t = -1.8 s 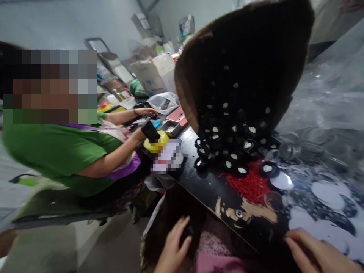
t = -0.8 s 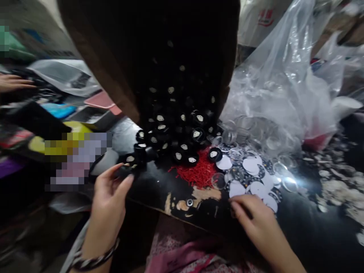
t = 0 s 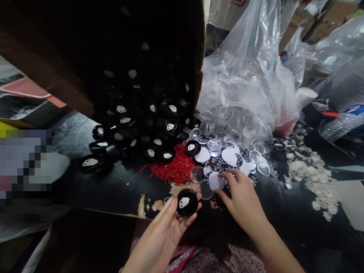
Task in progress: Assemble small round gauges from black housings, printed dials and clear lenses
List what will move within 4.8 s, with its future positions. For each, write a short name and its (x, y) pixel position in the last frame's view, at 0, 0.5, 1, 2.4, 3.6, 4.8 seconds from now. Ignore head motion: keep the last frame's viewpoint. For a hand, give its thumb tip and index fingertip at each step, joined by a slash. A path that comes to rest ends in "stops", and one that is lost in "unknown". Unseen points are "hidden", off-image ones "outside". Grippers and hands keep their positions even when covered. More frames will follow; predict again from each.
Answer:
black round gauge housing: (187, 202) (183, 199) (189, 195) (180, 200) (180, 193) (189, 205)
printed round dial: (216, 180) (201, 199) (197, 196) (181, 200) (180, 193) hidden
left hand: (175, 194)/(188, 191) (169, 194)/(184, 185) (181, 194)/(187, 182) (178, 200)/(179, 188) (177, 196)/(177, 186) (191, 213)/(191, 196)
right hand: (220, 187)/(221, 177) (203, 204)/(197, 197) (209, 195)/(203, 187) (201, 179)/(196, 168) (197, 189)/(197, 188) (200, 208)/(202, 221)

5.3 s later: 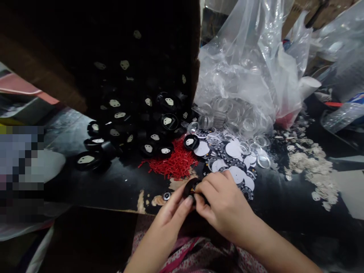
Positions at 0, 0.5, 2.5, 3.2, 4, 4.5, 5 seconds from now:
black round gauge housing: (87, 161) (87, 161) (94, 175) (192, 197) (194, 191) (196, 199) (175, 187)
printed round dial: hidden hidden hidden (240, 169) (197, 192) (196, 199) (176, 187)
left hand: (188, 198)/(187, 184) (187, 189)/(188, 178) (99, 176)/(98, 170) (183, 188)/(194, 185) (190, 193)/(192, 181) (195, 201)/(195, 187) (173, 186)/(172, 178)
right hand: (198, 192)/(195, 196) (239, 156)/(236, 148) unknown

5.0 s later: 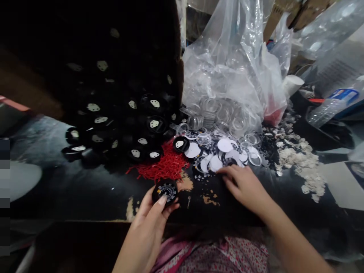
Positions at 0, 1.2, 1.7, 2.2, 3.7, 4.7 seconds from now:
black round gauge housing: (166, 193) (148, 188) (153, 191) (170, 188) (187, 195) (186, 191)
printed round dial: (167, 193) (149, 188) (154, 191) (172, 190) (188, 195) (187, 191)
small red gauge needle: hidden hidden (174, 190) (171, 193) (187, 196) (186, 190)
left hand: (163, 192)/(163, 183) (146, 188)/(149, 179) (150, 190)/(153, 178) (172, 194)/(172, 181) (177, 194)/(183, 185) (178, 188)/(187, 185)
right hand: (228, 182)/(220, 176) (175, 176)/(177, 177) (178, 186)/(179, 190) (181, 193)/(178, 199) (214, 148)/(211, 145) (219, 139)/(219, 134)

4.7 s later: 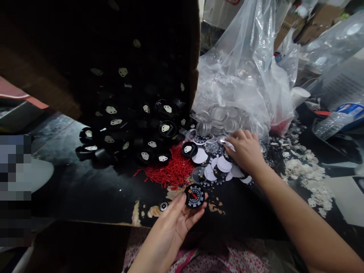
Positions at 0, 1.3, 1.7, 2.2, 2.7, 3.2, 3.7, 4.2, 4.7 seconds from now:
black round gauge housing: (195, 196) (192, 194) (190, 204) hidden hidden hidden hidden hidden hidden
black round gauge housing: (144, 157) (144, 157) (144, 157) (144, 157) (137, 159) (128, 191) (181, 203) (194, 180) (177, 192)
printed round dial: hidden hidden hidden hidden hidden hidden (224, 171) (230, 173) (198, 191)
clear round lens: (227, 143) (192, 192) hidden hidden hidden hidden hidden hidden hidden
left hand: (187, 192)/(196, 190) (194, 193)/(194, 181) (196, 211)/(193, 189) unknown
right hand: (226, 145)/(227, 140) (204, 194)/(196, 192) (197, 181)/(197, 199) (171, 168)/(172, 143) (187, 185)/(180, 170) (227, 174)/(230, 161) (226, 177)/(220, 162) (235, 169)/(234, 166) (201, 201)/(200, 198)

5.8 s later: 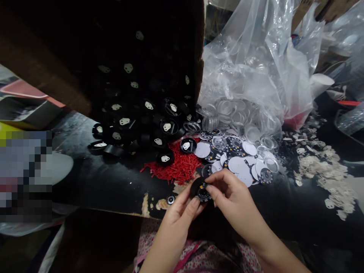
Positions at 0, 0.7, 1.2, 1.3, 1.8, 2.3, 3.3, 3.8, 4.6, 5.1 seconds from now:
black round gauge housing: (200, 190) (189, 201) (164, 199) (163, 198) (171, 191) (179, 193) (181, 203) (184, 195) (183, 199) (191, 188)
printed round dial: (204, 192) (191, 201) (167, 198) (164, 198) (172, 191) (180, 193) (184, 196) (185, 197) (184, 199) (191, 188)
small red gauge needle: hidden hidden hidden hidden (187, 195) (184, 203) (185, 200) (186, 198) (184, 198) (190, 187)
left hand: (197, 195)/(197, 180) (194, 203)/(196, 190) (164, 199)/(166, 189) (164, 198)/(167, 189) (171, 193)/(179, 184) (175, 196)/(173, 178) (183, 210)/(183, 195) (182, 203)/(181, 186) (180, 192)/(188, 186) (182, 185)/(193, 184)
right hand: (209, 186)/(206, 183) (203, 200)/(196, 200) (199, 182)/(200, 184) (196, 179)/(198, 180) (193, 193)/(191, 193) (193, 199)/(192, 206) (194, 207)/(195, 219) (193, 199)/(187, 201) (217, 143)/(221, 136) (218, 146)/(215, 138)

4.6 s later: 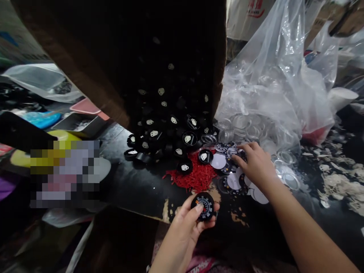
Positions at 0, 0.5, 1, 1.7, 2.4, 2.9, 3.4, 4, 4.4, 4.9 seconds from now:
black round gauge housing: (203, 206) (210, 197) (210, 204) (162, 255) hidden hidden hidden hidden hidden hidden
black round gauge housing: (132, 154) (132, 154) (132, 154) (132, 154) (132, 154) (132, 166) (209, 213) (204, 202) (207, 201) (211, 209)
printed round dial: (204, 207) (210, 197) (210, 205) hidden hidden hidden hidden hidden hidden hidden
printed round dial: hidden hidden hidden hidden hidden hidden (255, 179) (231, 199) (219, 206) (212, 208)
small red gauge needle: (204, 206) (209, 196) hidden hidden hidden hidden hidden hidden hidden hidden
clear round lens: hidden (242, 151) (210, 204) hidden hidden hidden hidden hidden hidden hidden
left hand: (200, 200)/(207, 194) (201, 194)/(211, 193) (210, 204)/(210, 189) unknown
right hand: (233, 155)/(236, 148) (235, 158)/(231, 150) (216, 192)/(210, 191) (155, 265)/(165, 250) unknown

